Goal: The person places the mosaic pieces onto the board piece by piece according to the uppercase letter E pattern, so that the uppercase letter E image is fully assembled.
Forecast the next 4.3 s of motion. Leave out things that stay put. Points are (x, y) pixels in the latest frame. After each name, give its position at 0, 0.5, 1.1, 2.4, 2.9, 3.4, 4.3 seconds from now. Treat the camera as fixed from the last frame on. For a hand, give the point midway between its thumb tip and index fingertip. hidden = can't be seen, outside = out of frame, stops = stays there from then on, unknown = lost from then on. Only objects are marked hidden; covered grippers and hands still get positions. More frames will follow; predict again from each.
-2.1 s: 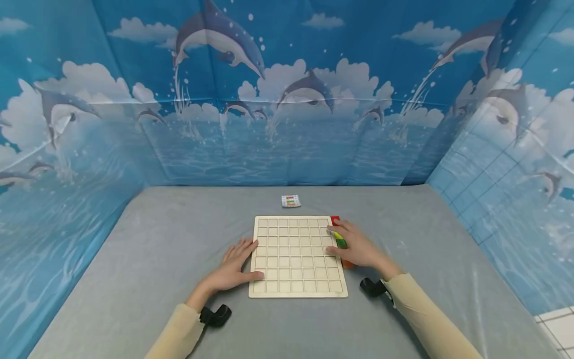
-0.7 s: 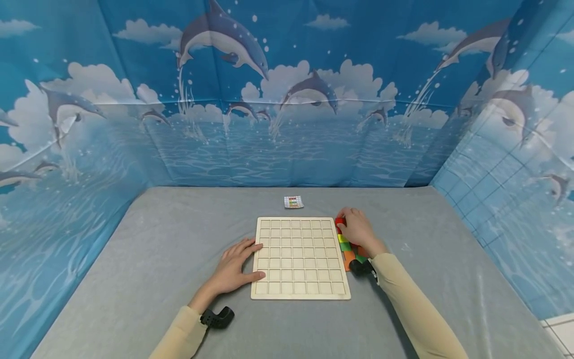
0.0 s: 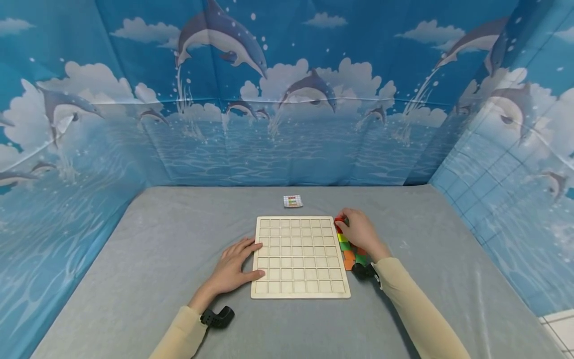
red square tile: (340, 219) (314, 223) (289, 229) stops
right hand: (345, 223) (319, 225) (298, 227) (295, 233) (308, 235) (341, 230) (347, 228)

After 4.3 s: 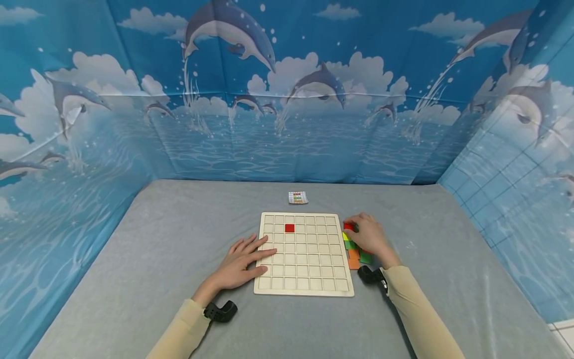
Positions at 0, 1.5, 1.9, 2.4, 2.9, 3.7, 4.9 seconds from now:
red square tile: (348, 226) (349, 228) (349, 228) (349, 227) (350, 227) (327, 225) (300, 228)
right hand: (353, 227) (354, 231) (358, 230) (360, 231) (360, 230) (336, 225) (310, 226)

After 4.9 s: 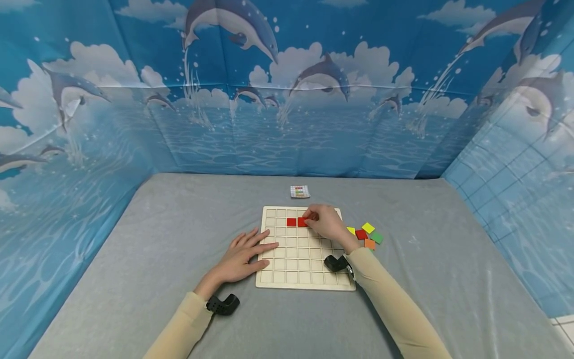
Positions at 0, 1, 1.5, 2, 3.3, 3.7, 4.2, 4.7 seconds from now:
red square tile: (361, 234) (361, 234) (361, 233) (360, 232) (352, 220) (328, 221) (314, 223) (312, 222)
right hand: (313, 221) (323, 226) (357, 229) (366, 234) (360, 221) (337, 222) (324, 222) (323, 221)

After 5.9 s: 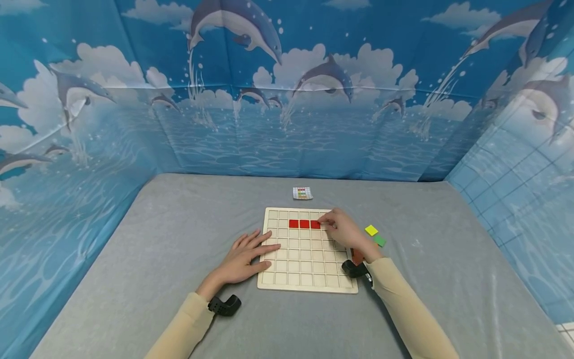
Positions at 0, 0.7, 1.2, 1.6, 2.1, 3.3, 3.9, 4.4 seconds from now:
yellow square tile: (352, 234) (352, 234) (352, 234) (353, 233) (355, 233) (341, 227) (308, 234) (295, 233)
right hand: (331, 224) (359, 230) (358, 235) (358, 236) (361, 235) (348, 229) (318, 233) (305, 232)

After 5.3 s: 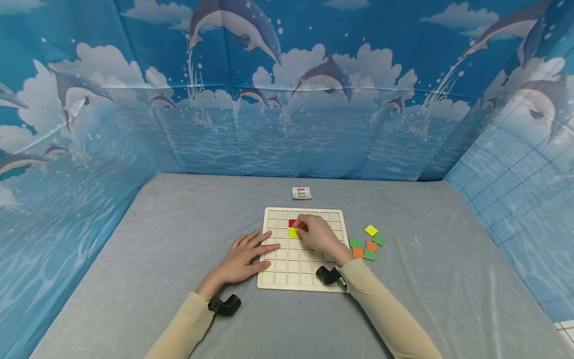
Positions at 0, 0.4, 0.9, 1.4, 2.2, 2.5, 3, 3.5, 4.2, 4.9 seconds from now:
green square tile: (355, 242) (355, 242) (355, 242) (355, 242) (355, 242) (355, 242) (356, 241) (352, 235) (308, 244) (292, 243)
right hand: (304, 231) (305, 230) (305, 240) (324, 243) (358, 243) (360, 245) (361, 243) (358, 235) (319, 244) (303, 241)

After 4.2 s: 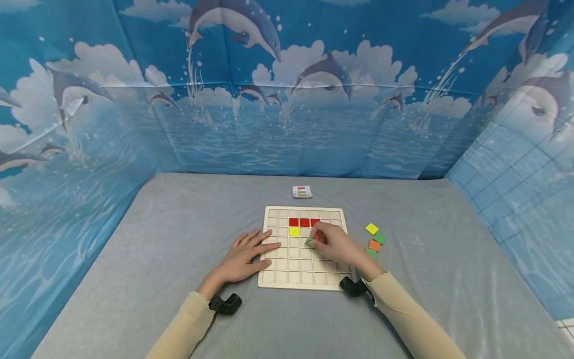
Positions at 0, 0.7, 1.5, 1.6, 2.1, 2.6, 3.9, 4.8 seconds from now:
green square tile: (309, 242) (293, 241) stops
green square tile: (372, 252) (372, 252) (372, 252) (372, 252) (372, 252) (372, 252) (373, 258) (360, 239)
right hand: (320, 242) (303, 240) (305, 240) (306, 242) (320, 246) (364, 245) (379, 260) (365, 242)

